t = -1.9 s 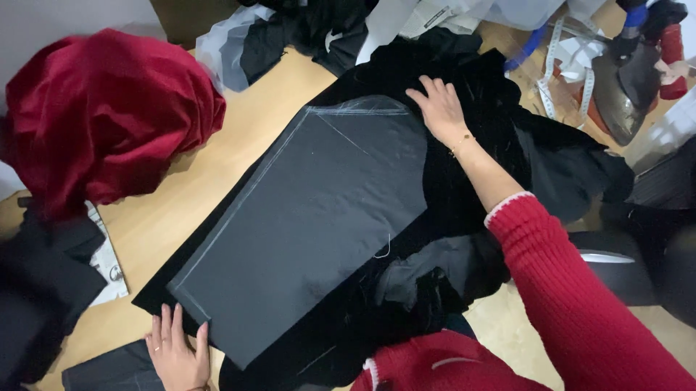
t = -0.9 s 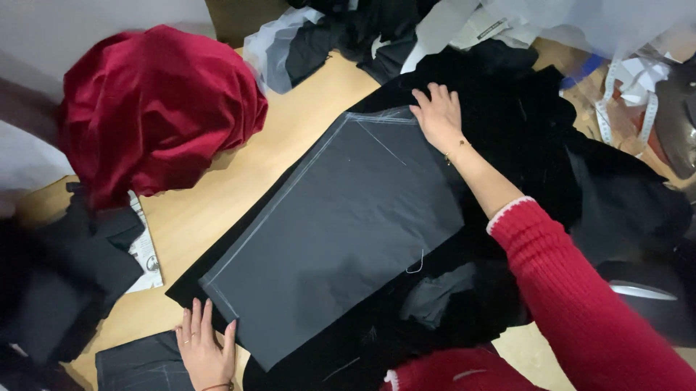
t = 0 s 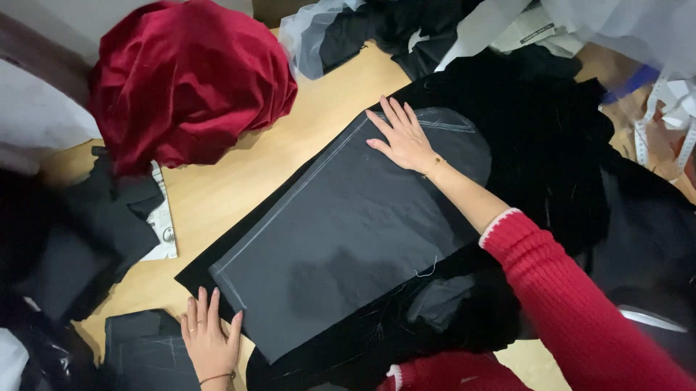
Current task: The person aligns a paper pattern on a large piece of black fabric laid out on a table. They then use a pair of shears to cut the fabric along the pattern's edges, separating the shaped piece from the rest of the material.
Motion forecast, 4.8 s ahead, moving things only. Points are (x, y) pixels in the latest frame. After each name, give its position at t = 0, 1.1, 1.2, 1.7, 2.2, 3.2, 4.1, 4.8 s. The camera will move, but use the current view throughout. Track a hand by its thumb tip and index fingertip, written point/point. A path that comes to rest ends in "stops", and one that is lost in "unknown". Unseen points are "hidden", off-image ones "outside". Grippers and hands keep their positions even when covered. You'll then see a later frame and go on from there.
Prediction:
black velvet fabric: (506, 190) (506, 190) (506, 190) (506, 190) (506, 190) (506, 190) (532, 217) (562, 208)
left hand: (240, 313)/(217, 291) (303, 318)/(282, 291) (303, 319)/(284, 291) (298, 336)/(270, 315) (393, 298)/(384, 266) (496, 184)/(480, 150) (521, 175)/(500, 144) (522, 175)/(499, 147)
right hand: (369, 141)/(366, 111) (455, 167)/(459, 138) (456, 172)/(465, 140) (459, 285)/(455, 252) (433, 306)/(429, 276) (602, 273)/(587, 253) (663, 200)/(674, 201) (603, 224)/(589, 219)

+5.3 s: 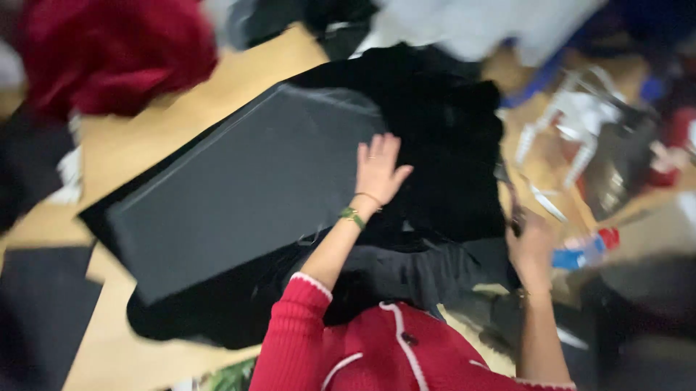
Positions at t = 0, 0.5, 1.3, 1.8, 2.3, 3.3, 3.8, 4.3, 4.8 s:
black velvet fabric: (408, 212) (408, 212) (408, 212) (408, 212) (408, 212) (408, 212) (408, 212) (358, 227) (366, 223)
large tailor's shears: (508, 190) (525, 175) (586, 172) hidden hidden (504, 199) (395, 282) (364, 303) (294, 372)
left hand: (411, 167)/(398, 138) (398, 274)/(405, 246) (387, 292)/(392, 267) (375, 301)/(374, 280) (347, 306)/(348, 285) (290, 313)/(273, 280) (264, 317)/(260, 294) (272, 349)/(276, 341) (294, 363)/(308, 341)
right hand: (510, 226)/(522, 210) (534, 202)/(566, 197) (567, 195)/(590, 198) unknown

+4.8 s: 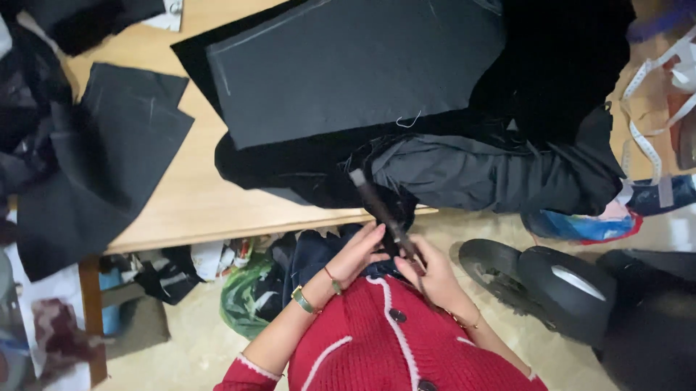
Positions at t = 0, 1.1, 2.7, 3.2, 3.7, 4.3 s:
black velvet fabric: (462, 122) (466, 150) (473, 135) stops
large tailor's shears: (391, 226) (428, 238) (439, 257) (440, 261) (444, 261) (499, 219)
left hand: (390, 220)/(383, 220) (308, 261)/(303, 252) unknown
right hand: (395, 262)/(400, 250) (429, 270)/(428, 262) (437, 283)/(438, 268) (440, 287)/(440, 275) (443, 286)/(444, 275) (485, 245)/(490, 228)

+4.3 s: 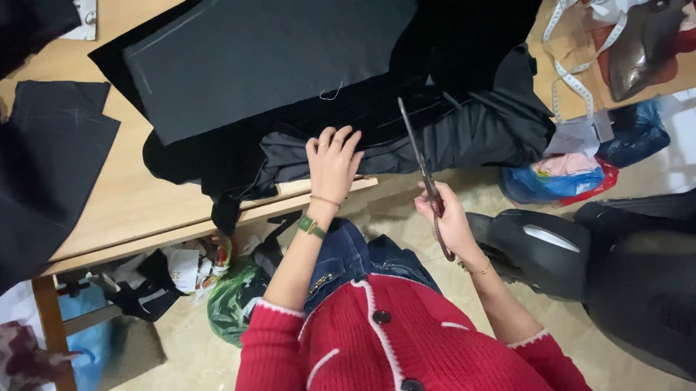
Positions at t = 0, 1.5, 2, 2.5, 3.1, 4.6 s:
black velvet fabric: (386, 96) (376, 113) (375, 117) (371, 126) (360, 153) (334, 204)
large tailor's shears: (426, 177) (448, 114) (527, 105) (589, 158) (610, 204) (539, 275)
left hand: (361, 151)/(358, 137) (319, 224)/(316, 221) (303, 153)/(276, 159) (255, 204)/(249, 196) (166, 322)/(192, 277) outside/(203, 386)
right hand: (417, 205)/(420, 188) (426, 129)/(439, 134) (484, 123)/(495, 123) (555, 155)/(569, 148) (577, 192)/(593, 185) (502, 271)/(515, 272)

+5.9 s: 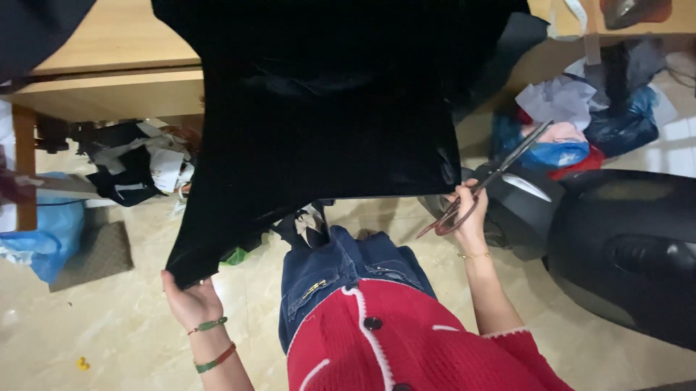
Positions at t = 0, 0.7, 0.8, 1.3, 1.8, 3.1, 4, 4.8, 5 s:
black velvet fabric: (337, 71) (332, 103) (335, 105) (338, 106) (342, 109) (341, 97) (377, 76) (359, 67) (357, 68)
large tailor's shears: (487, 181) (502, 177) (503, 175) (498, 169) (499, 169) (500, 163) (495, 159) (455, 172) (458, 165)
left hand: (160, 267)/(172, 259) (193, 284)/(192, 277) (209, 284)/(203, 278) (250, 275)/(244, 268) (249, 276)/(246, 270) (264, 264)/(286, 247) (316, 241)/(323, 236) (379, 162)/(388, 160) (377, 162)/(387, 158)
right hand: (456, 186)/(466, 182) (465, 185)/(476, 184) (466, 183)/(477, 181) (467, 177)/(480, 176) (469, 176)/(482, 175) (469, 170)/(483, 169) (460, 168)/(473, 168) (426, 179)/(437, 175) (430, 169)/(440, 167)

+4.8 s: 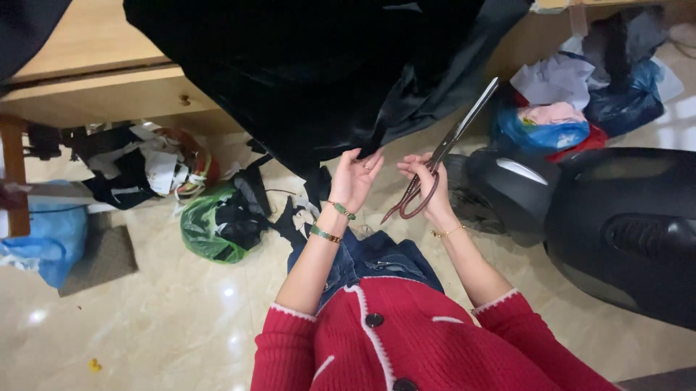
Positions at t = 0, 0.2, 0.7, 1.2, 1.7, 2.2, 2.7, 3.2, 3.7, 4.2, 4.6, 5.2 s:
black velvet fabric: (332, 49) (329, 51) (327, 50) (339, 57) (363, 33) (364, 14) (373, 5) (382, 14) (385, 2) outside stops
large tailor's shears: (439, 153) (442, 145) (411, 96) (480, 60) (523, 45) (509, 19) outside outside outside outside outside outside
left hand: (360, 147)/(369, 144) (358, 147)/(368, 142) (366, 152)/(371, 150) (362, 152)/(365, 155) (334, 171)/(339, 168) (299, 162)/(298, 162) (258, 135)/(231, 122) (251, 119)/(248, 125) outside outside outside outside
right hand: (410, 163)/(421, 158) (413, 152)/(424, 150) (390, 103)/(401, 106) (448, 77)/(460, 72) (485, 61)/(500, 54) (479, 29)/(488, 21) outside outside outside outside outside outside

